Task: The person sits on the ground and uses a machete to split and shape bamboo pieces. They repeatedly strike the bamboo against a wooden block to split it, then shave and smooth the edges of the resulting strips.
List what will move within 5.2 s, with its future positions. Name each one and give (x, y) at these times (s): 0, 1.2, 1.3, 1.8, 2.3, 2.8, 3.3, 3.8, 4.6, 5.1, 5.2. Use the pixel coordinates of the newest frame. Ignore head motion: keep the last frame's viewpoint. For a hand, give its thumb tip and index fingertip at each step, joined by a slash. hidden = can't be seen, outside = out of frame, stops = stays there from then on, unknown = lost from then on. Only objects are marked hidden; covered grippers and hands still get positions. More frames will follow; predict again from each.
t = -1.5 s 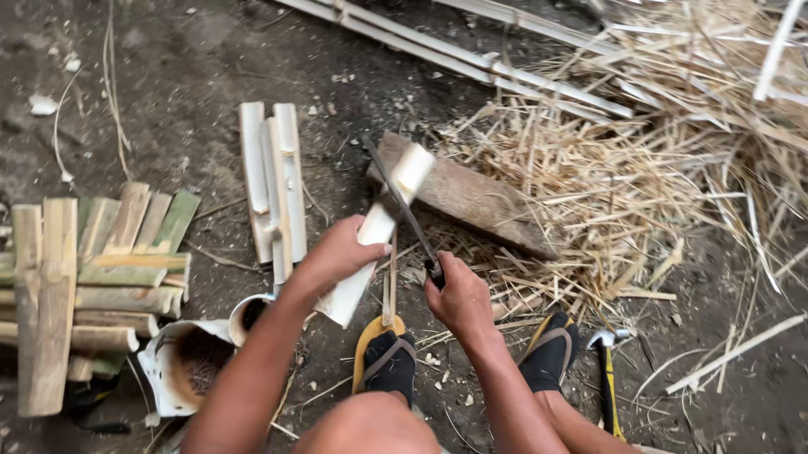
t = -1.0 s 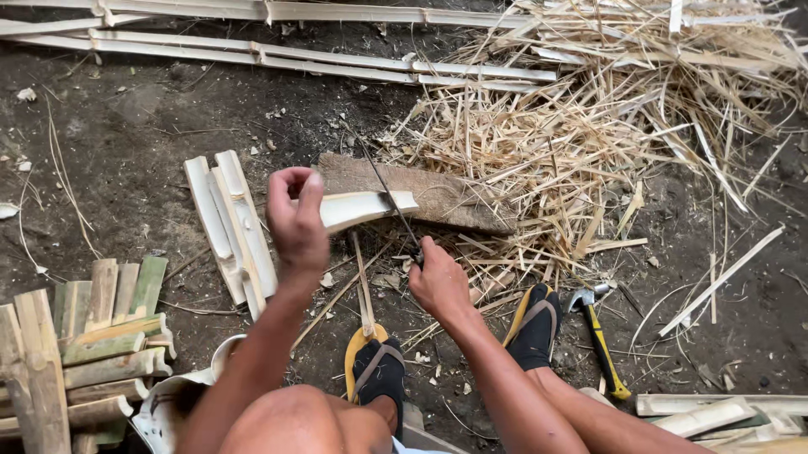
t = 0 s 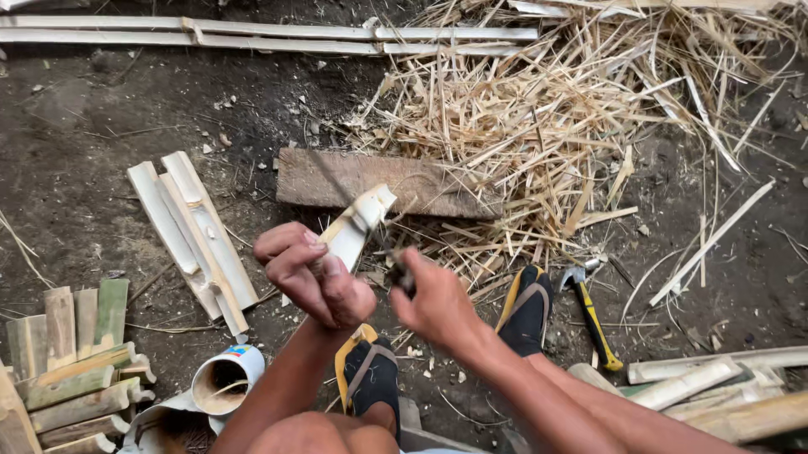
machete: (364, 224) (394, 202) (377, 216) (326, 230) (405, 230) (414, 202) (401, 193) (371, 190) (377, 183) (383, 188) (380, 182)
short split bamboo piece: (343, 237) (346, 238) (359, 247) (372, 245) (367, 257) (348, 238) (352, 231) (376, 243) (353, 227) stops
left hand: (335, 262)/(317, 246) (329, 257)/(308, 241) (340, 269)/(322, 257) (355, 288)/(350, 282) (351, 298)/(338, 291) (311, 242)/(289, 225) (358, 237)/(337, 236) (393, 262)/(366, 253) (368, 240)/(344, 239) (340, 225)/(322, 236) (348, 219)/(331, 232)
right hand: (401, 291)/(403, 269) (419, 271)/(427, 254) (412, 299)/(420, 273) (408, 300)/(411, 284) (413, 262)/(417, 247) (434, 254)/(445, 232) (435, 278)/(443, 263) (433, 294)/(440, 282) (422, 265)/(431, 246) (415, 251)/(423, 235) (406, 267)/(411, 256)

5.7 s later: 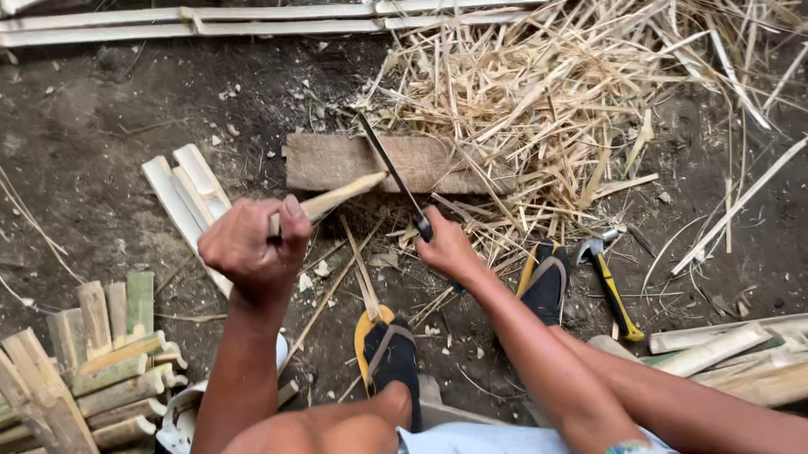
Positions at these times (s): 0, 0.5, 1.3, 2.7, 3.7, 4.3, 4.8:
machete: (396, 177) (377, 199) (402, 188) (418, 220) (359, 200) (378, 186) (357, 182)
short split bamboo piece: (322, 204) (328, 219) (320, 219) (341, 179) (321, 200) (306, 181) (320, 198)
left hand: (289, 205)/(281, 226) (279, 218)/(284, 238) (241, 230)/(252, 245) (325, 148)/(315, 128) (329, 227)/(283, 201) (300, 199)/(264, 183) (326, 209)/(296, 200)
right hand: (423, 241)/(428, 225) (403, 271)/(392, 224) (417, 234)/(416, 195) (431, 282)/(433, 247) (377, 252)/(373, 201) (405, 250)/(402, 210) (404, 269)/(395, 224)

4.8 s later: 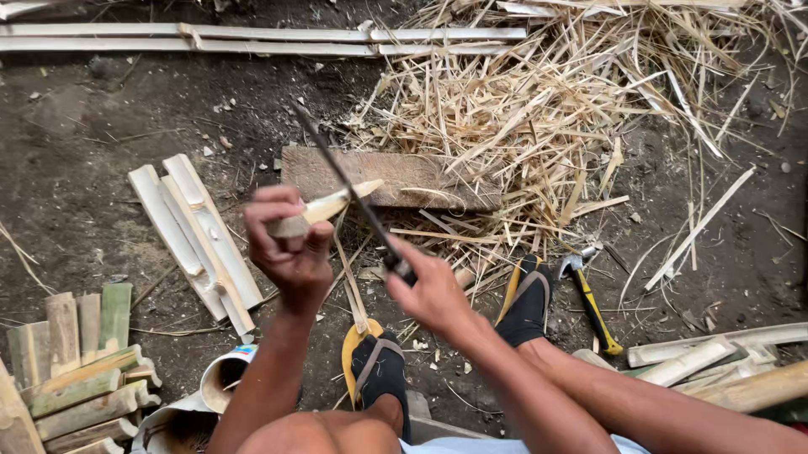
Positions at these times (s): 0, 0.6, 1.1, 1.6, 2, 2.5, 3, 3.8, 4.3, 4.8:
machete: (353, 195) (343, 192) (320, 209) (379, 206) (399, 199) (505, 197) (430, 220) (385, 189) (383, 204) (341, 206)
short split bamboo piece: (321, 209) (319, 217) (322, 211) (322, 197) (321, 187) (364, 255) (328, 173) (314, 199) (318, 203) (314, 195)
left hand: (327, 221)/(297, 211) (330, 232)/(294, 221) (329, 228)/(295, 219) (321, 204)/(296, 202) (314, 186)/(289, 189) (380, 220)/(387, 221) (326, 158)/(322, 142) (231, 180)/(251, 205) (216, 178)/(240, 199) (212, 185)/(237, 202)
right hand: (399, 280)/(390, 237) (378, 277)/(371, 236) (384, 303)/(370, 250) (401, 262)/(395, 222) (412, 253)/(414, 227) (477, 242)/(481, 245) (437, 284)/(447, 246) (401, 243)/(402, 200) (409, 266)/(406, 225) (394, 265)/(382, 228)

